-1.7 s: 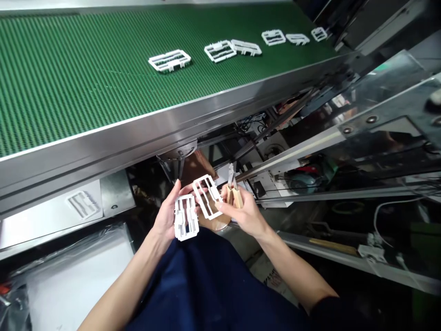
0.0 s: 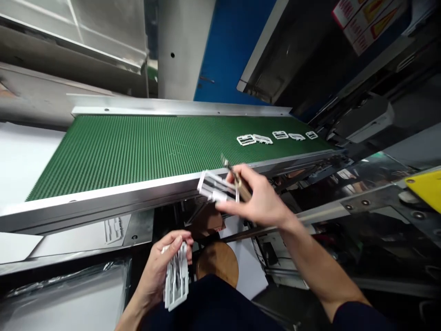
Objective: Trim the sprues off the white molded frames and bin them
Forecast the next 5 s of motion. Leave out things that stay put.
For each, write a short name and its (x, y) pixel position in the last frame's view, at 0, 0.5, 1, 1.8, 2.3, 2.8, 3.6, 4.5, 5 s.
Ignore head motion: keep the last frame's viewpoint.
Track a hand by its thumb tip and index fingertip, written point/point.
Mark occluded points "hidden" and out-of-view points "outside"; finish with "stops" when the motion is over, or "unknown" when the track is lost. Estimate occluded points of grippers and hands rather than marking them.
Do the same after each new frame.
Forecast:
wooden-handled cutters: (236, 178) (256, 230) (255, 235) (250, 242) (246, 247) (248, 245) hidden (230, 268) (224, 271)
stack of white molded frames: (176, 275) (201, 269) (204, 263) (204, 261) (205, 262) (205, 262) (210, 284) (187, 309) (192, 294)
white molded frame: (218, 188) (219, 242) (221, 239) (217, 235) (214, 237) (215, 236) (225, 237) (214, 319) (209, 324)
left hand: (185, 239)/(191, 237) (209, 237)/(209, 242) (212, 234)/(211, 238) (209, 232)/(208, 237) (205, 233)/(205, 237) (207, 233)/(207, 237) (215, 250)/(216, 255) (215, 287)/(213, 292) (213, 285)/(207, 297)
right hand: (220, 202)/(228, 181) (245, 240)/(244, 241) (244, 244)/(245, 242) (237, 249)/(240, 248) (234, 253)/(238, 253) (234, 250)/(238, 249) unknown

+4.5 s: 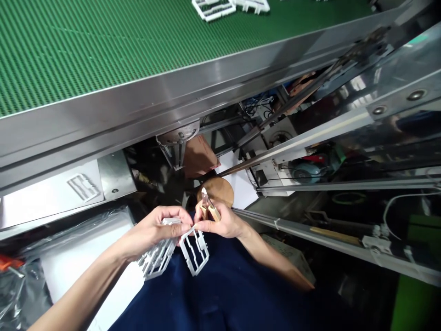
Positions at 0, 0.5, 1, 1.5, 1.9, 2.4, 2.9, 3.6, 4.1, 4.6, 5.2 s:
wooden-handled cutters: (209, 206) (204, 209) (216, 227) (215, 226) (216, 223) (203, 224) (200, 207) (208, 205) (206, 207) (206, 191) (214, 193)
stack of white molded frames: (158, 254) (162, 241) (170, 227) (174, 228) (174, 228) (168, 237) (173, 241) (168, 240) (165, 242) (168, 233) (172, 223)
white molded frame: (194, 250) (190, 254) (191, 257) (194, 260) (193, 259) (198, 241) (185, 221) (176, 229) (174, 232) (177, 222) (200, 198)
left hand: (191, 228)/(191, 231) (187, 228)/(183, 237) (191, 228)/(185, 237) (191, 232)/(187, 241) (193, 230)/(185, 238) (188, 218)/(193, 210) (180, 205)/(193, 202) (172, 209)/(189, 215) (168, 212)/(191, 208) (179, 201)/(187, 196) (177, 190)/(179, 189)
right hand: (196, 231)/(202, 224) (190, 233)/(196, 222) (228, 230)/(227, 224) (233, 227)/(228, 221) (227, 225)/(232, 222) (187, 255)/(198, 225) (189, 222)/(198, 205) (214, 207)/(212, 200) (213, 210)/(214, 206) (196, 209)/(204, 204) (213, 191)/(198, 199)

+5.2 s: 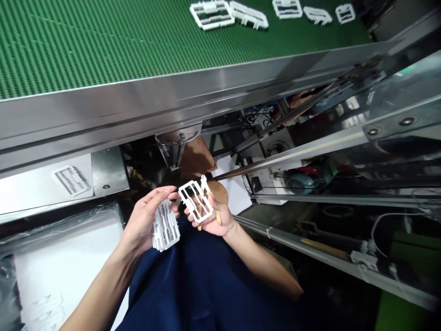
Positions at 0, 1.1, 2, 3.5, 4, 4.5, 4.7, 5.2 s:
wooden-handled cutters: (210, 198) (201, 188) (175, 195) hidden hidden hidden hidden (66, 180)
stack of white molded frames: (165, 226) (154, 229) (157, 221) hidden hidden outside outside (55, 304)
white molded frame: (196, 201) (187, 193) (162, 215) hidden hidden hidden hidden hidden
left hand: (173, 192)/(176, 190) (145, 207)/(159, 202) (130, 206)/(156, 196) unknown
right hand: (210, 195)/(194, 202) (197, 185)/(188, 194) (165, 207)/(171, 213) unknown

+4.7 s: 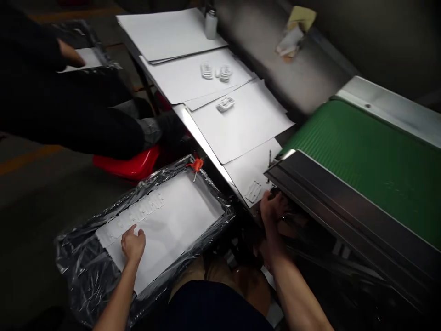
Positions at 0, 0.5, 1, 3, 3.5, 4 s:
stack of white molded frames: (136, 232) (160, 205) (170, 206) hidden hidden hidden
left hand: (141, 226)/(136, 223) (169, 202)/(160, 201) (172, 206)/(157, 205) unknown
right hand: (268, 192)/(279, 193) (267, 190)/(277, 189) (208, 208)/(207, 201) unknown

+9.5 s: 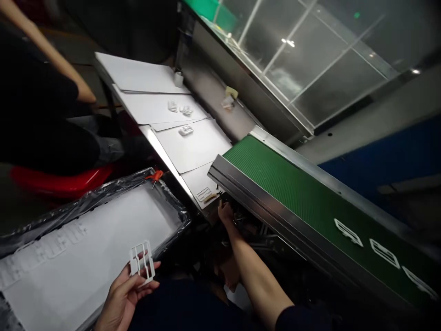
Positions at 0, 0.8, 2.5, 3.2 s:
wooden-handled cutters: (213, 197) (242, 264) outside outside
white molded frame: (142, 263) (239, 260) outside outside
left hand: (150, 273)/(146, 254) (250, 279)/(244, 258) outside/(311, 323) (297, 309)/(295, 307)
right hand: (220, 204)/(224, 201) (252, 276)/(247, 268) outside outside

